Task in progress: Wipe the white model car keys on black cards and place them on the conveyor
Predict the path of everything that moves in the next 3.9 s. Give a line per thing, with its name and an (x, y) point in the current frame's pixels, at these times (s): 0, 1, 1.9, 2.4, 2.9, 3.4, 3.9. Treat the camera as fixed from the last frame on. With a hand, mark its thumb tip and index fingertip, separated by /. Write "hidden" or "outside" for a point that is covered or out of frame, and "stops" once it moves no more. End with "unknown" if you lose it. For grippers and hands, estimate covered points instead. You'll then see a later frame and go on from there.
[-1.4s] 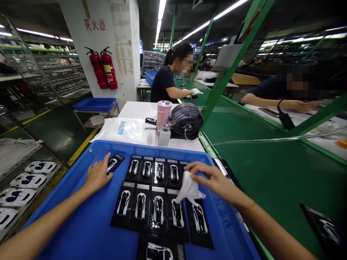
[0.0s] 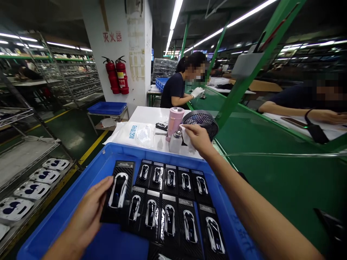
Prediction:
white wiping cloth: (185, 134) (172, 226) (181, 219) (190, 211) (182, 209) (191, 228) (198, 221)
white model car on black card: (118, 191) (158, 217) (154, 213) (156, 219) (157, 245) (150, 257) (152, 215)
left hand: (116, 179)/(118, 175) (150, 203)/(146, 191) (148, 201)/(147, 187) (153, 207)/(151, 190) (161, 217)/(173, 222) (160, 221)/(173, 235) (148, 201)/(157, 198)
right hand: (183, 130)/(181, 128) (183, 237)/(163, 225) (190, 226)/(178, 213) (196, 220)/(182, 208) (195, 214)/(179, 204) (196, 223)/(180, 236) (200, 213)/(187, 202)

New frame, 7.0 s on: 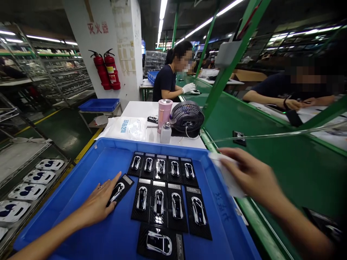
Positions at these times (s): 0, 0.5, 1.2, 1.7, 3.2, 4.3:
white wiping cloth: (229, 173) (169, 124) (178, 124) (152, 185) (152, 195) (156, 185)
white model car on black card: (119, 191) (117, 188) (104, 197) (135, 191) (142, 193) (147, 207)
left hand: (113, 199)/(120, 173) (105, 197)/(119, 175) (111, 184)/(103, 193) (127, 179)/(123, 174) (132, 179)/(133, 170) (142, 188)/(144, 178)
right hand: (220, 156)/(218, 151) (167, 125)/(168, 123) (173, 120)/(174, 118) (164, 190)/(149, 180) (163, 203)/(148, 192) (165, 194)/(152, 183)

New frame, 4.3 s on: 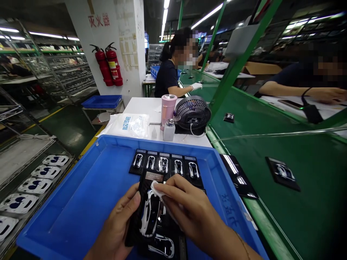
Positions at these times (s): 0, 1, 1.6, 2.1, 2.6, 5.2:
white wiping cloth: (157, 188) (181, 185) (160, 188) (164, 188) (175, 216) (260, 178)
white model car on black card: (148, 211) (133, 205) (143, 190) (139, 188) (136, 186) hidden
left hand: (143, 190)/(146, 179) (131, 185)/(146, 185) (134, 180)/(143, 179) (129, 180)/(140, 177) (126, 182)/(126, 171) (139, 167)/(136, 153)
right hand: (168, 198)/(153, 186) (187, 181)/(173, 176) (170, 190)/(157, 181) (174, 192)/(159, 181) (161, 189)/(158, 193) (234, 151)/(229, 148)

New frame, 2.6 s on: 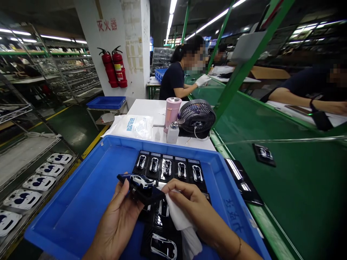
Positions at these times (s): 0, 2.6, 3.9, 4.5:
white wiping cloth: (180, 218) (267, 184) (181, 123) (170, 192)
white model car on black card: (141, 186) hidden (304, 204) (304, 204)
white model car on black card: (142, 162) (142, 163) hidden (133, 179)
left hand: (131, 182)/(131, 172) (142, 168)/(139, 154) unknown
right hand: (166, 190)/(163, 194) (241, 156)/(235, 153) (178, 120)/(178, 118) (177, 189)/(163, 179)

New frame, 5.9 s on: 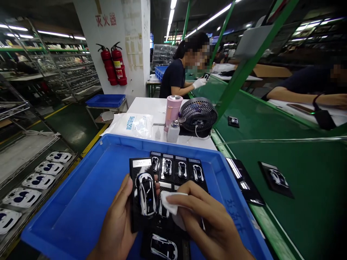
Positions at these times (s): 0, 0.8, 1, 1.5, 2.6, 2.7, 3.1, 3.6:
white wiping cloth: (170, 202) (162, 195) (176, 188) (173, 198) (175, 200) (173, 201) (163, 209) (164, 209)
white model car on black card: (145, 194) (153, 216) (151, 220) (145, 235) (146, 190) (147, 191) (144, 194) (144, 192)
left hand: (134, 179)/(143, 172) (149, 190)/(153, 186) (151, 193)/(162, 198) (146, 200)/(160, 213) (139, 180)/(149, 180) (139, 181)/(149, 180) stops
right hand: (180, 211)/(164, 204) (177, 204)/(158, 191) (183, 200)/(166, 188) (179, 195)/(165, 203) (181, 198)/(168, 184) (179, 199)/(166, 185) (173, 216)/(154, 202) (170, 212)/(153, 199)

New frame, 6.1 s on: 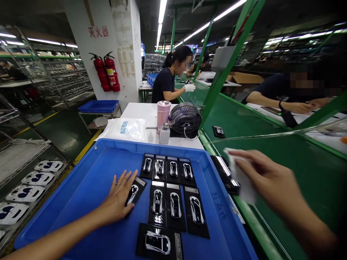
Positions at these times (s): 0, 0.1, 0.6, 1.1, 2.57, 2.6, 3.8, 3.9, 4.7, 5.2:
white wiping cloth: hidden (207, 151) (168, 127) (166, 126) (153, 185) (152, 186) (151, 197) (154, 202) (169, 188) (178, 186)
white model car on black card: (133, 194) (128, 190) (122, 186) (112, 193) (144, 191) (144, 192) (143, 192) (143, 193) (144, 217) (137, 209)
left hand: (131, 200)/(136, 172) (125, 196)/(130, 172) (112, 195)/(124, 173) (116, 180)/(116, 184) (136, 178)/(136, 172) (136, 179)/(136, 172) (137, 183)/(138, 172) (137, 183)/(137, 172) (144, 192)/(157, 196) (137, 186)/(149, 188)

